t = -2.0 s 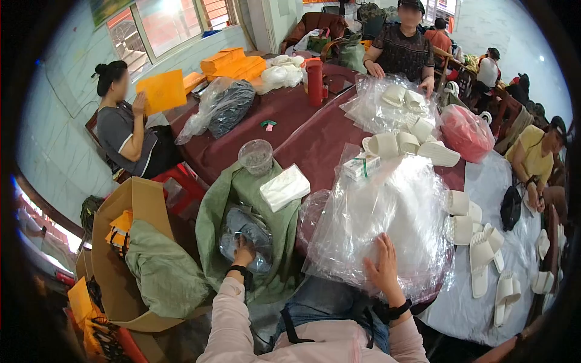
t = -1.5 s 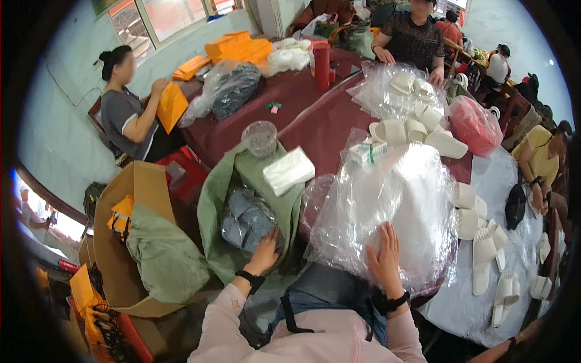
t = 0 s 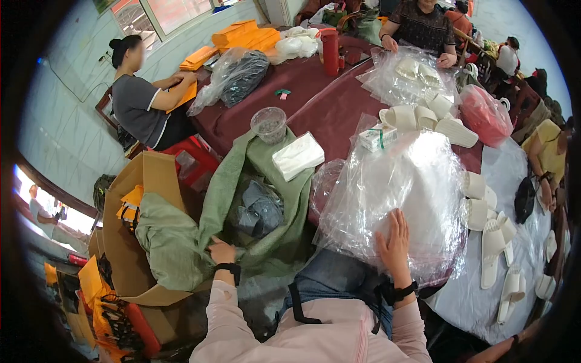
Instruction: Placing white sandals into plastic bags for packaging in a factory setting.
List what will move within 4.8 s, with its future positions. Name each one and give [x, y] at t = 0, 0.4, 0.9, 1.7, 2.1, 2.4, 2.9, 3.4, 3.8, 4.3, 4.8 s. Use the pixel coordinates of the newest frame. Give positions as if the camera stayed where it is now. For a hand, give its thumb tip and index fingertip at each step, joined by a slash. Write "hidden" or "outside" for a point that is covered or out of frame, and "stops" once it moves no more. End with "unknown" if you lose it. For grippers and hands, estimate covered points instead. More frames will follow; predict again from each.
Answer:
green woven sack: [254, 209] [244, 212] [248, 211] [258, 191] stops
stack of labels with green band: [378, 138] [378, 138] [378, 138] [378, 138] [372, 133] [376, 111] [388, 138] [391, 146] stops
left hand: [230, 244]/[208, 236] [207, 243]/[182, 234] [272, 242]/[273, 242] [370, 198]/[373, 178] [371, 150]/[366, 124] [370, 127]/[369, 106] [381, 159]/[390, 139] [394, 223]/[400, 201] [381, 232]/[392, 214] [369, 228]/[379, 213] [369, 226]/[379, 209]
right hand: [381, 233]/[393, 213] [376, 233]/[388, 212] [377, 233]/[389, 212] [362, 234]/[378, 212] [350, 269]/[358, 231] [345, 252]/[351, 222] [343, 240]/[349, 213] [406, 233]/[418, 216] [392, 248]/[406, 227] [390, 245]/[400, 228] [446, 232]/[463, 224]

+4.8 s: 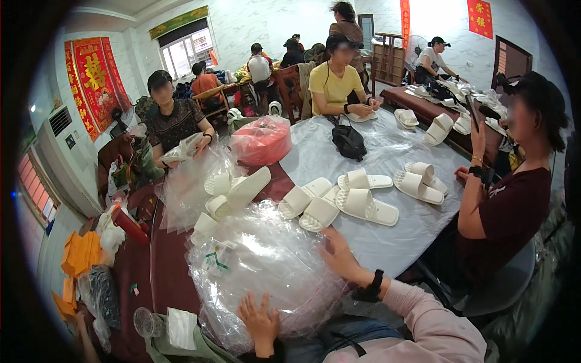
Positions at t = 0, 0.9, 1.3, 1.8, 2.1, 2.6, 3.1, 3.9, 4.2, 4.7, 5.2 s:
stack of labels with green band: [215, 260] [215, 260] [215, 260] [215, 260] [215, 260] [215, 260] [215, 260] [204, 258] [215, 258] [199, 252] [197, 262]
pair of white sandals: [365, 196] [363, 202] [350, 258] [323, 305] [313, 298] [307, 292] [283, 282] [291, 276] [307, 270] [312, 272] [305, 271]
clear plastic bag: hidden hidden hidden [256, 275] [254, 277] [259, 275] [265, 272] [277, 263] [291, 254] stops
left hand: [275, 310]/[265, 295] [278, 307]/[268, 293] [278, 301]/[273, 291] [273, 289]/[269, 277] [280, 290]/[274, 277] [281, 289]/[274, 274] [286, 294]/[281, 281] [221, 262]/[204, 265] [229, 264]/[211, 267] [210, 259]/[190, 258] [248, 285]/[217, 282]
right hand: [320, 250]/[323, 231] [367, 196]/[364, 195] [366, 249]/[354, 245] [333, 284]/[326, 291] [330, 284]/[316, 289] [307, 295]/[302, 285] [280, 279]/[282, 270] [296, 270]/[291, 261] [315, 260]/[312, 253] [317, 266]/[315, 260] [315, 267]/[311, 258]

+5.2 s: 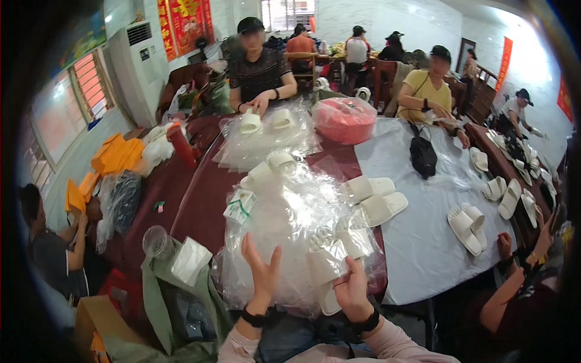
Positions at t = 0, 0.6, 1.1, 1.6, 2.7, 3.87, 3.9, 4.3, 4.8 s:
pair of white sandals: [339, 259] [325, 253] [318, 244] [315, 243] [310, 238] [313, 230] [313, 230] [312, 230] [316, 222]
clear plastic bag: [334, 236] [325, 236] [319, 233] [319, 237] [314, 237] [311, 233] [311, 233] [311, 233] [314, 229]
left hand: [278, 250]/[249, 235] [289, 253]/[303, 245] [300, 269]/[303, 257] [287, 266]/[299, 256] [293, 275]/[297, 254] [294, 265]/[299, 258] [293, 265]/[299, 258] [292, 262]/[298, 252] [294, 261]/[300, 247]
right hand: [348, 259]/[347, 249] [330, 256]/[318, 245] [308, 230]/[310, 229] [299, 286]/[299, 260] [313, 280]/[314, 257] [302, 262]/[297, 241] [301, 263]/[296, 241] [300, 267]/[295, 246] [303, 249]/[304, 231]

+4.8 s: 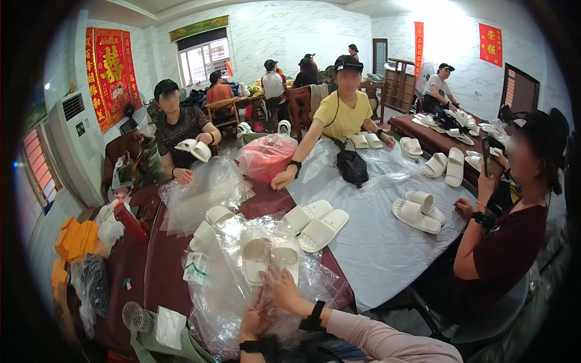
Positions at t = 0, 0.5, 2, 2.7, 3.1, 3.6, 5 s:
left hand: [262, 300]/[263, 286] [259, 299]/[261, 286] [249, 300]/[263, 287] [248, 303]/[267, 290] [246, 296]/[267, 293] [259, 303]/[268, 300] [248, 306]/[275, 303]
right hand: [267, 287]/[262, 271] [271, 295]/[269, 285] [272, 299]/[270, 285] [307, 274]/[300, 263] [288, 277]/[281, 267] [264, 304]/[255, 288] [283, 294]/[273, 281]

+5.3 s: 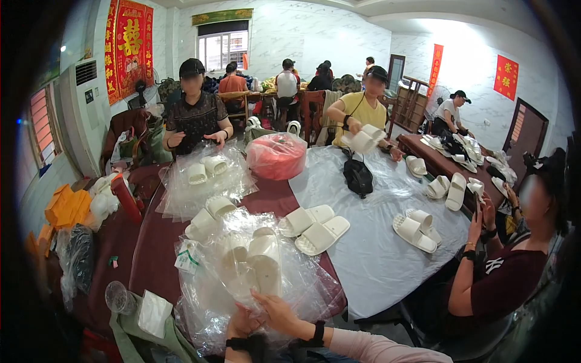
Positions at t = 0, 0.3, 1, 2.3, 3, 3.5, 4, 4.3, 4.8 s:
pair of white sandals: [252, 260] [250, 262] [247, 267] [258, 273] [265, 273] [268, 278] [269, 280] stops
clear plastic bag: [253, 267] [251, 268] [249, 270] [258, 276] [264, 277] [268, 281] [269, 283] stops
left hand: [231, 302]/[261, 300] [237, 298]/[265, 298] [249, 301]/[267, 303] [256, 309]/[258, 299] [269, 313]/[277, 308] [274, 313]/[276, 317] [278, 314]/[279, 317] [279, 315]/[279, 316] [284, 317]/[283, 319]
right hand: [262, 312]/[255, 299] [260, 320]/[254, 307] [257, 326]/[255, 311] [282, 303]/[284, 288] [283, 305]/[285, 292] [282, 307]/[283, 294] [281, 311]/[280, 298] stops

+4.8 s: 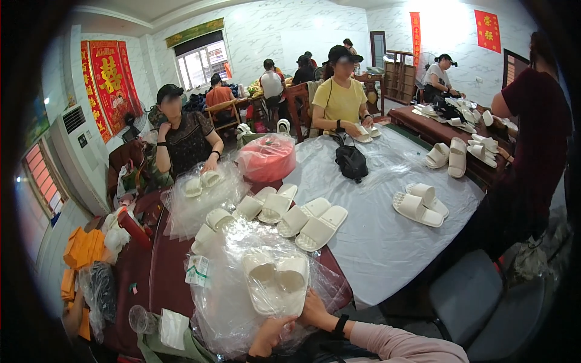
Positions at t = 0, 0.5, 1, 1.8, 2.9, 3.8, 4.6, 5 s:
pair of white sandals: [276, 283] [280, 284] [287, 287] [287, 288] [276, 326] outside outside outside
clear plastic bag: [276, 286] [280, 287] [287, 290] [287, 290] [279, 328] outside outside outside
left hand: [293, 316]/[293, 318] [291, 317]/[290, 320] [300, 321]/[298, 329] [304, 326]/[306, 331] outside outside outside [220, 346]/[222, 342]

